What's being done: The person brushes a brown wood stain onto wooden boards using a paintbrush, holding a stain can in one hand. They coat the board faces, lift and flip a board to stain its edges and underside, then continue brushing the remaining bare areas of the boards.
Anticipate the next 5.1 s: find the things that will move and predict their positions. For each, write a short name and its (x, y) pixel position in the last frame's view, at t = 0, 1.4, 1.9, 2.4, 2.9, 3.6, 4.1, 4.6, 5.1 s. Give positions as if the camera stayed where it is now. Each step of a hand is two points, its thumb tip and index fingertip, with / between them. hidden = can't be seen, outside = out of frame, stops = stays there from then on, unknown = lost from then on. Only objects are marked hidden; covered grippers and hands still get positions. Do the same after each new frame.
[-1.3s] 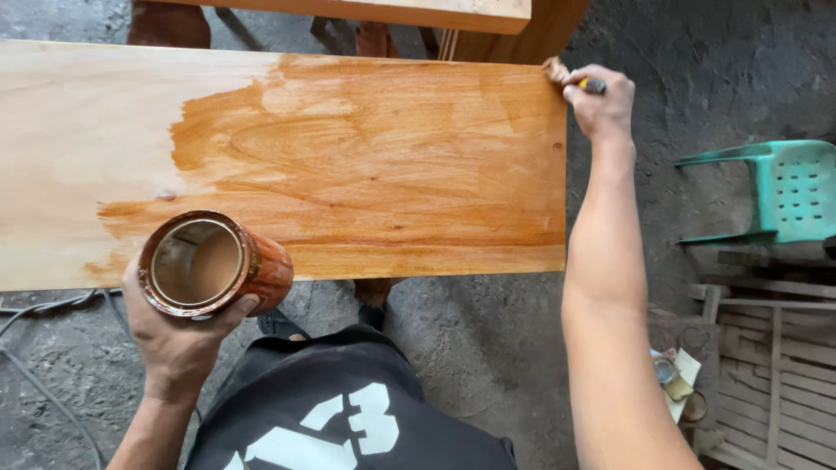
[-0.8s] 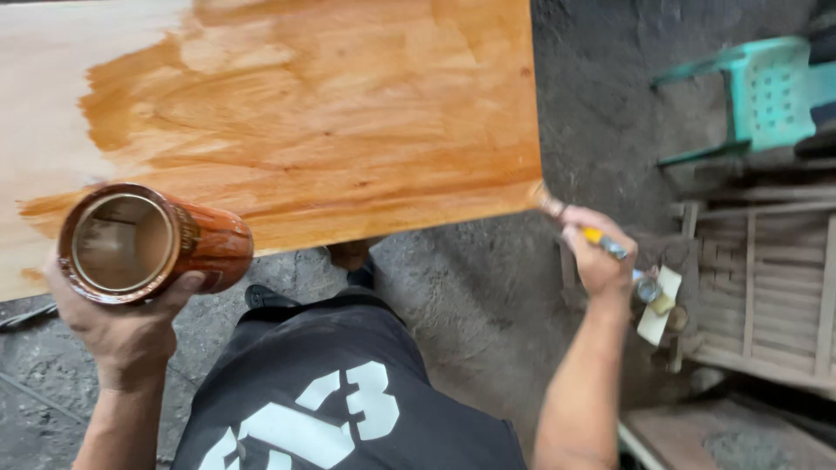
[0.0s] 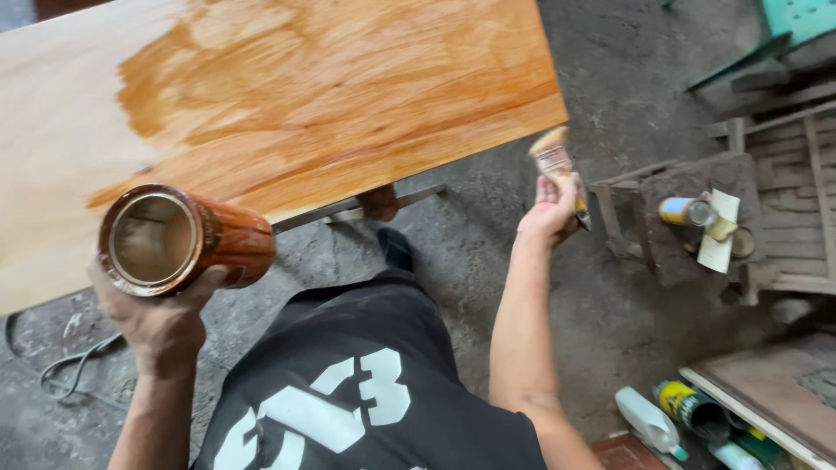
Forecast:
open orange can of wood stain: (180, 243) outside (107, 438) (22, 446) outside outside outside outside outside
paintbrush with yellow handle: (562, 175) (316, 245) outside (69, 394) (32, 189) (38, 237) (49, 283) (36, 301) (21, 308)
left hand: (224, 266)/(130, 226) (141, 464)/outside (163, 431)/(44, 457) (87, 435)/outside outside outside outside outside outside
right hand: (554, 173)/(560, 166) (305, 244)/(314, 237) outside (61, 394)/(64, 379) (18, 180)/(17, 170) (24, 216)/(17, 210) (62, 280)/(54, 274) (47, 294)/(47, 288) (12, 305)/(17, 296)

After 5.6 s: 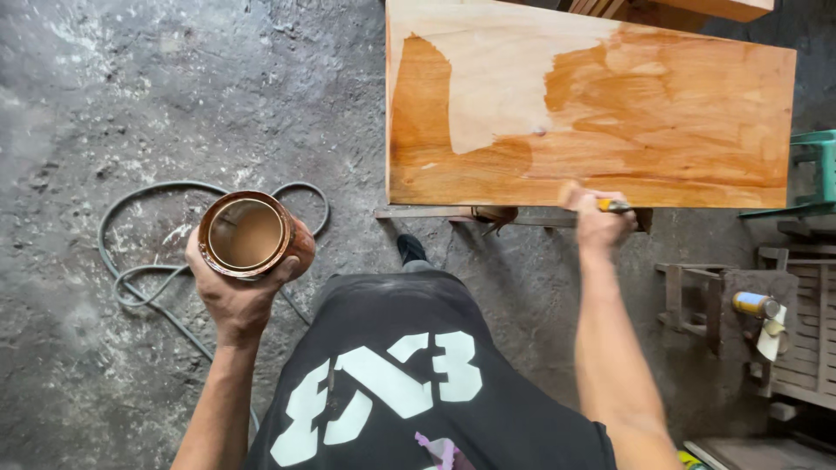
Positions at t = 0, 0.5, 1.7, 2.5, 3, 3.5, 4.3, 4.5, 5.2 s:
open orange can of wood stain: (251, 236) (286, 215) (298, 218) (300, 232) (319, 214) (319, 193) (420, 137) (428, 129) (409, 129)
paintbrush with yellow handle: (594, 201) (542, 158) (452, 127) (386, 63) outside (506, 38) (445, 119) (489, 92) (571, 105)
left hand: (296, 263)/(217, 217) (328, 243)/(249, 193) (349, 236)/(253, 203) (355, 237)/(250, 236) (370, 224)/(270, 212) (373, 208)/(276, 184) (450, 164)/(385, 111) (461, 163)/(389, 104) (452, 159)/(376, 103)
right hand: (573, 188)/(573, 189) (522, 149)/(519, 151) (463, 112)/(458, 108) (386, 63)/(391, 62) outside (516, 28)/(506, 24) (434, 132)/(435, 116) (475, 95)/(474, 88) (564, 91)/(565, 89)

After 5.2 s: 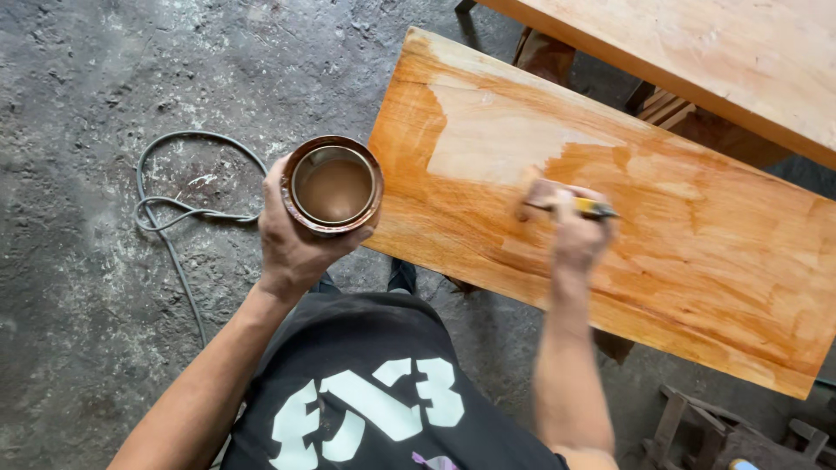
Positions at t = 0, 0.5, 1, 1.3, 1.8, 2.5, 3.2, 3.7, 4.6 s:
open orange can of wood stain: (332, 185) (274, 197) (262, 208) (250, 208) (244, 216) (251, 228) (395, 205) (437, 200) (283, 202)
paintbrush with yellow handle: (566, 202) (610, 206) (563, 152) (511, 117) (658, 138) (753, 184) (698, 356) (654, 346) (429, 180)
left hand: (374, 227)/(300, 151) (327, 237)/(239, 167) (307, 246)/(223, 179) (297, 242)/(210, 181) (295, 250)/(204, 190) (294, 260)/(210, 210) (411, 250)/(367, 158) (437, 247)/(419, 158) (316, 237)/(244, 172)
right hand: (563, 186)/(563, 184) (590, 180)/(584, 188) (550, 133)/(546, 142) (512, 101)/(510, 113) (645, 114)/(640, 116) (756, 165)/(743, 171) (679, 331)/(674, 334) (640, 321)/(632, 330) (436, 181)/(433, 176)

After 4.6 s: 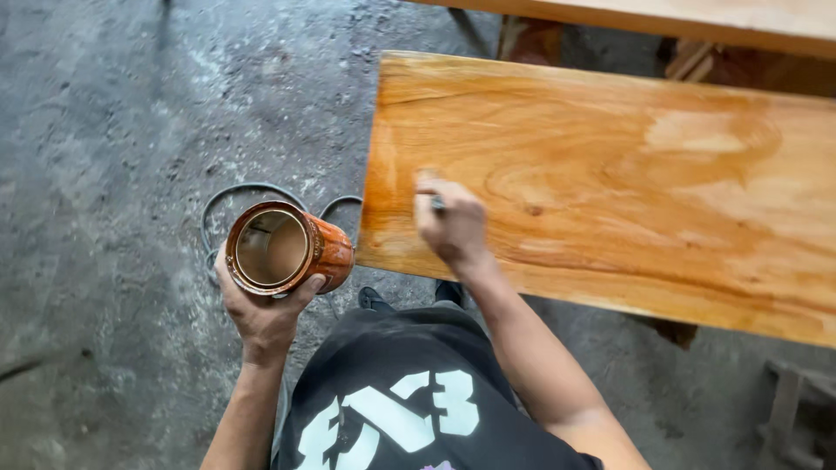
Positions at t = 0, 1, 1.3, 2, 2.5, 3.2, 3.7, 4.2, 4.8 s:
open orange can of wood stain: (286, 251) (222, 344) (212, 370) (212, 416) (226, 407) (260, 347) (222, 309) (219, 302) (251, 305)
paintbrush with yellow handle: (432, 195) (403, 249) (557, 292) (554, 305) (438, 288) (545, 323) (443, 306) (418, 309) (541, 329)
left hand: (323, 277)/(246, 232) (263, 356)/(182, 348) (255, 383)/(180, 371) (243, 432)/(189, 409) (262, 426)/(199, 393) (281, 381)/(232, 320) (233, 344)/(202, 275) (226, 337)/(200, 267) (254, 340)/(234, 269)
right hand: (440, 193)/(436, 189) (422, 246)/(418, 240) (536, 273)/(530, 271) (535, 330)/(541, 325) (433, 310)/(436, 309) (549, 328)/(550, 315) (430, 308)/(427, 297) (440, 318)/(443, 311) (533, 324)/(530, 320)

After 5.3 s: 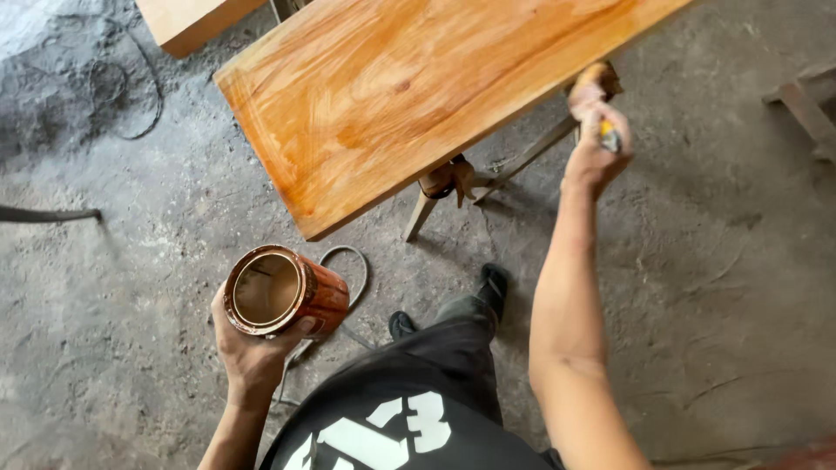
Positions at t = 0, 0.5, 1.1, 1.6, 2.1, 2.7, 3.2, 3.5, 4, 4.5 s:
open orange can of wood stain: (283, 294) (321, 261) (357, 219) (380, 212) (396, 184) (420, 117) (535, 46) (618, 26) (680, 13) outside
paintbrush with yellow handle: (597, 112) (568, 112) (571, 127) (638, 80) (564, 131) (636, 87) (691, 89) outside outside outside
left hand: (308, 320)/(241, 276) (351, 286)/(279, 252) (386, 247)/(315, 202) (412, 240)/(341, 191) (426, 212)/(358, 161) (446, 148)/(386, 90) (574, 76)/(515, 28) (666, 54)/outside (697, 53)/outside (706, 35)/outside
right hand: (597, 101)/(597, 98) (564, 111)/(559, 116) (571, 130)/(553, 134) (636, 90)/(622, 93) (585, 119)/(582, 119) (656, 80)/(651, 81) (692, 83)/(688, 80) outside outside outside

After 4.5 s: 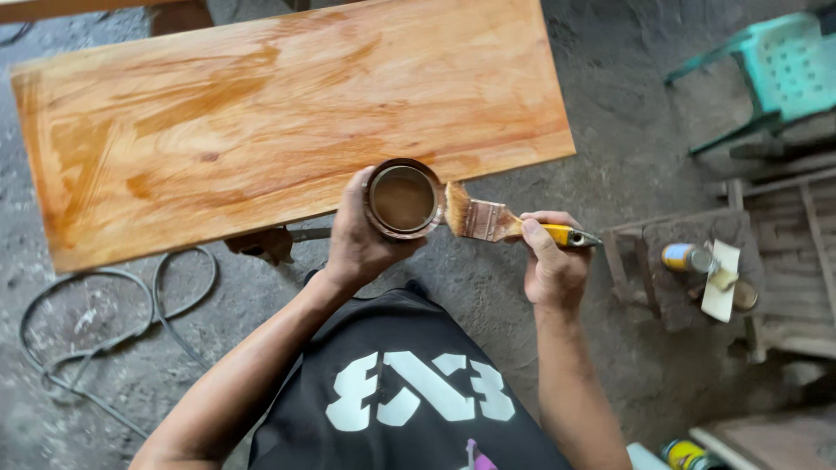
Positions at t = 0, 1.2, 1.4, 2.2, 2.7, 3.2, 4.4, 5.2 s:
open orange can of wood stain: (404, 198) (337, 217) (343, 218) (331, 221) (322, 221) (294, 235) (60, 249) outside
paintbrush with yellow handle: (519, 226) (498, 210) (573, 191) (550, 198) (463, 220) (414, 225) (251, 194) (238, 63)
left hand: (424, 233)/(374, 165) (362, 249)/(309, 186) (366, 251)/(315, 187) (354, 253)/(301, 189) (350, 252)/(292, 191) (325, 262)/(259, 210) (119, 263)/(15, 235) outside
right hand: (532, 225)/(531, 220) (513, 206)/(509, 205) (569, 199)/(568, 197) (551, 201)/(544, 199) (467, 217)/(465, 217) (426, 221)/(423, 219) (266, 190)/(264, 185) (231, 61)/(227, 61)

